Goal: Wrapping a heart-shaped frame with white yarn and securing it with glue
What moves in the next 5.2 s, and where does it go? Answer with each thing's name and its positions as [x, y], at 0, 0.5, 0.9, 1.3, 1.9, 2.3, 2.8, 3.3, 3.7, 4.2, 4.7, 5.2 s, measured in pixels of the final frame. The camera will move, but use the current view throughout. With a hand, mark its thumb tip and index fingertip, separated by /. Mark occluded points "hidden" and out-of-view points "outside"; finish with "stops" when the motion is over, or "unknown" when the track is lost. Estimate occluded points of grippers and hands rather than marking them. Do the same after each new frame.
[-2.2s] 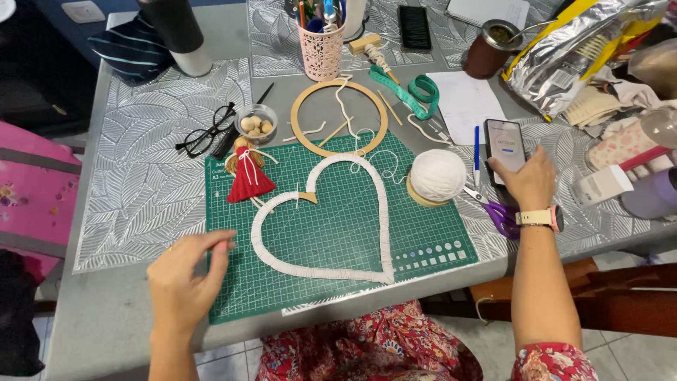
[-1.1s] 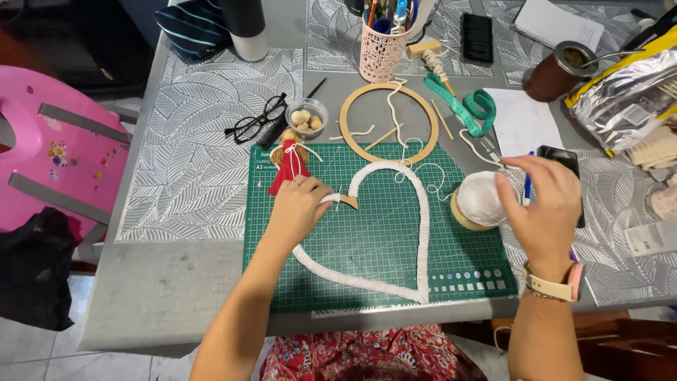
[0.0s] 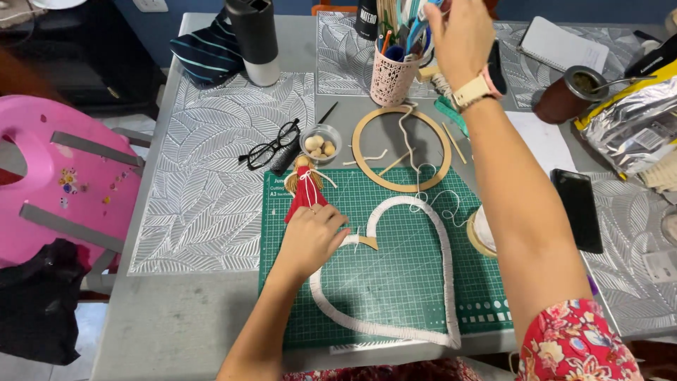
blue and white glue tube: [419, 23] [331, 215] [337, 214] [330, 207] [283, 185] [292, 179] [335, 210] [349, 206] [401, 232] [421, 247] [417, 225] [427, 207]
small blue glue cap: hidden [342, 261] hidden hidden hidden hidden [318, 230] [340, 245] [360, 257] [373, 266] [365, 251] [356, 234]
pink perforated holder with craft tools: [394, 76] [394, 76] [394, 76] [381, 79] [359, 158] [360, 170] [360, 166] stops
left hand: [350, 230]/[344, 222] [336, 212]/[350, 209] [343, 219]/[336, 215] [328, 217]/[317, 213] [297, 191]/[286, 185] [297, 200]/[293, 177] [336, 229]/[337, 201] [341, 226]/[349, 202] [381, 254]/[386, 235] [376, 263]/[387, 266] [376, 249]/[378, 251] [368, 236]/[363, 223]
right hand: [426, 4]/[447, 11] [360, 243]/[357, 228] [402, 82]/[400, 61] [380, 72]/[396, 68] [377, 150]/[392, 149] [371, 172]/[388, 172] [369, 171]/[380, 159] [377, 167]/[381, 151] [401, 225]/[396, 216] [442, 236]/[421, 236] [392, 240]/[398, 213] [405, 218]/[415, 194]

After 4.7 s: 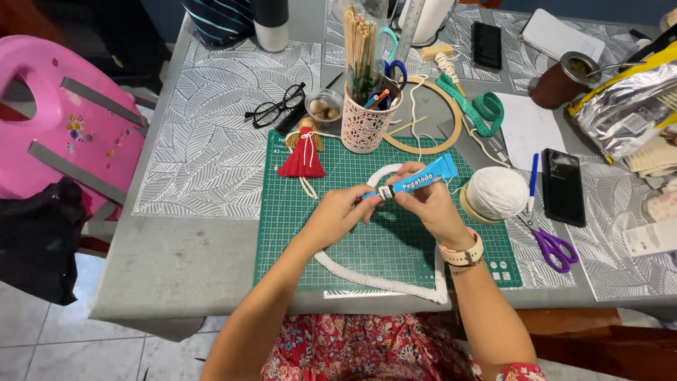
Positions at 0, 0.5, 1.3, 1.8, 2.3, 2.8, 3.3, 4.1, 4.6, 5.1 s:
heart-shaped frame wrapped in white yarn: [381, 235] [381, 235] [378, 233] [379, 234] [380, 235] [386, 241] [392, 242] stops
blue and white glue tube: [418, 180] [428, 167] [420, 174] [420, 175] [423, 177] [423, 179] [433, 194] [423, 217] [418, 219] [415, 221]
small blue glue cap: [369, 197] [359, 187] [348, 182] [341, 179] stops
left hand: [378, 199]/[380, 204] [371, 193]/[366, 183] [360, 206]/[352, 191] [350, 209]/[344, 194] [346, 207]/[345, 199] [363, 207]/[369, 200] [369, 208]/[376, 204] stops
right hand: [393, 196]/[400, 172] [407, 177]/[417, 157] [415, 177]/[413, 166] [416, 178]/[412, 167] [409, 187]/[415, 168] [417, 185]/[425, 164] [449, 189]/[450, 180] [435, 225]/[440, 221] [426, 229]/[430, 226] [420, 231]/[425, 231]

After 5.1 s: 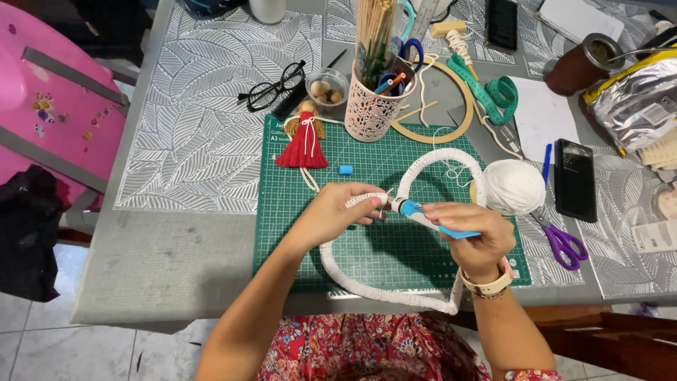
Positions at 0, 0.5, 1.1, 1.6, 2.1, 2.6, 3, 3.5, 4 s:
blue and white glue tube: [429, 217] [431, 216] [430, 226] [449, 188] [436, 202] [369, 160] [383, 158] stops
right hand: [435, 228]/[439, 226] [435, 226]/[439, 224] [435, 237]/[439, 235] [463, 197]/[461, 176] [436, 202]/[423, 171] [367, 166]/[361, 155] [392, 198]/[389, 185] [389, 198]/[389, 194] [388, 210]/[392, 208]

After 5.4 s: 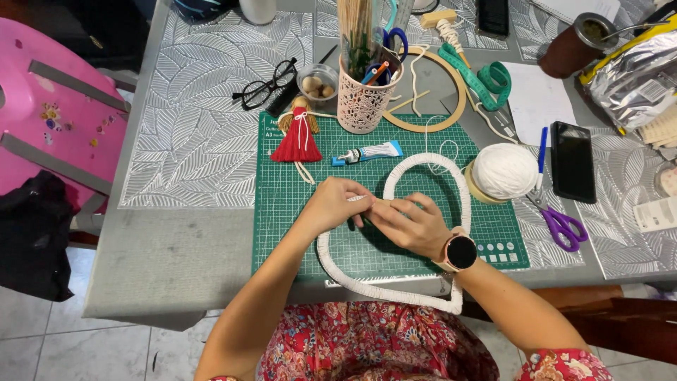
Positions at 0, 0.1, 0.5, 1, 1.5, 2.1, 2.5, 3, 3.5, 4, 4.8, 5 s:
heart-shaped frame wrapped in white yarn: [394, 235] [394, 235] [394, 236] [394, 234] [394, 234] [393, 233] [394, 233] [395, 230] [394, 226] [417, 207] [413, 200] [405, 203]
loose strand of white yarn: [444, 147] [444, 147] [444, 147] [444, 147] [444, 147] [444, 147] [444, 147] [444, 147] [444, 147] [444, 147] [444, 147] [441, 160]
left hand: [371, 205]/[374, 202] [371, 204]/[374, 202] [371, 205]/[373, 204] [370, 203]/[372, 202] [368, 203]/[372, 201] [372, 208]/[369, 201] [372, 209]/[371, 202] [371, 206]/[371, 202] [374, 205]/[374, 202] [378, 195]/[374, 199] [377, 190]/[372, 186] [368, 194]/[365, 190]
right hand: [374, 205]/[375, 211] [375, 207]/[376, 212] [377, 205]/[381, 214] [380, 199]/[380, 197] [378, 196]/[379, 193] [377, 196]/[380, 194] [379, 198]/[382, 196] [392, 198]/[389, 192] [465, 201]/[464, 193] [564, 229]/[565, 216] [537, 119]/[519, 98] [455, 120]/[441, 103]

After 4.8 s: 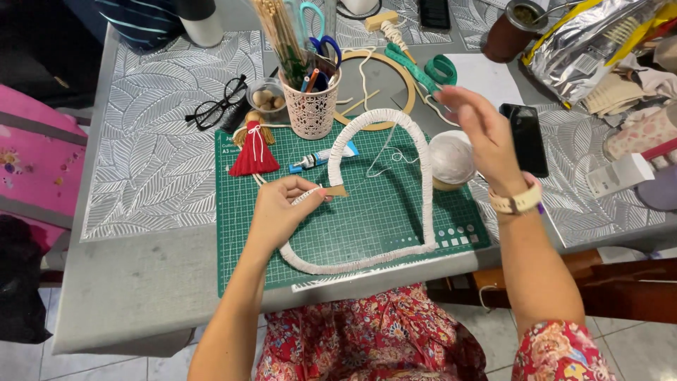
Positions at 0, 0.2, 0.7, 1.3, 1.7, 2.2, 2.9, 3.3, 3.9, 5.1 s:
heart-shaped frame wrapped in white yarn: [364, 197] [357, 200] [328, 212] [334, 209] [339, 191] [349, 192] [354, 193] [364, 186] [370, 187] [356, 181]
purple-handled scissors: [540, 207] [540, 207] [540, 207] [540, 207] [508, 199] [516, 208] [403, 258] [386, 249] [381, 245] [389, 243]
loose strand of white yarn: [390, 157] [385, 156] [530, 82] [468, 128] [459, 124] [459, 124] hidden hidden hidden hidden
left hand: [327, 192]/[324, 189] [320, 196]/[318, 193] [288, 202]/[289, 209] [291, 202]/[291, 206] [297, 191]/[297, 195] [309, 198]/[308, 196] [324, 219]/[304, 206] [331, 229]/[307, 219] [339, 233]/[316, 223] [328, 217]/[322, 214]
right hand: [462, 106]/[445, 88] [390, 116]/[376, 102] [567, 56]/[569, 43] [482, 122]/[488, 113] [522, 204]/[518, 190] [535, 230]/[532, 194] [391, 288]/[430, 259] [377, 279]/[420, 251] [371, 271]/[410, 245] [381, 276]/[411, 246]

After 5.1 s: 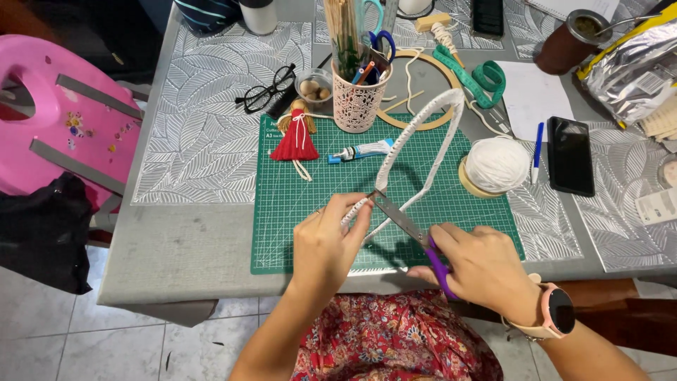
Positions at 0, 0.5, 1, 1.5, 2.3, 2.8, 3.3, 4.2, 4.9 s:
heart-shaped frame wrapped in white yarn: [400, 176] [395, 165] [407, 148] [407, 143] [411, 136] [403, 136] [393, 133] stops
purple-handled scissors: [423, 241] [419, 258] [388, 281] [400, 284] [382, 271] [386, 265] [388, 260] [390, 256] [395, 251]
left hand: [367, 208]/[362, 204] [342, 189]/[341, 201] [344, 198]/[349, 201] [339, 201]/[343, 204] [344, 207]/[348, 209] [345, 208]/[349, 206] [347, 206]/[351, 206] [347, 205]/[351, 205] [352, 205]/[354, 204]
right hand: [410, 274]/[443, 248] [401, 285]/[418, 273] [368, 315]/[381, 316] [376, 314]/[414, 295] [361, 303]/[386, 263] [366, 295]/[393, 271] [370, 288]/[398, 264] [376, 282]/[398, 251] [377, 272]/[412, 259]

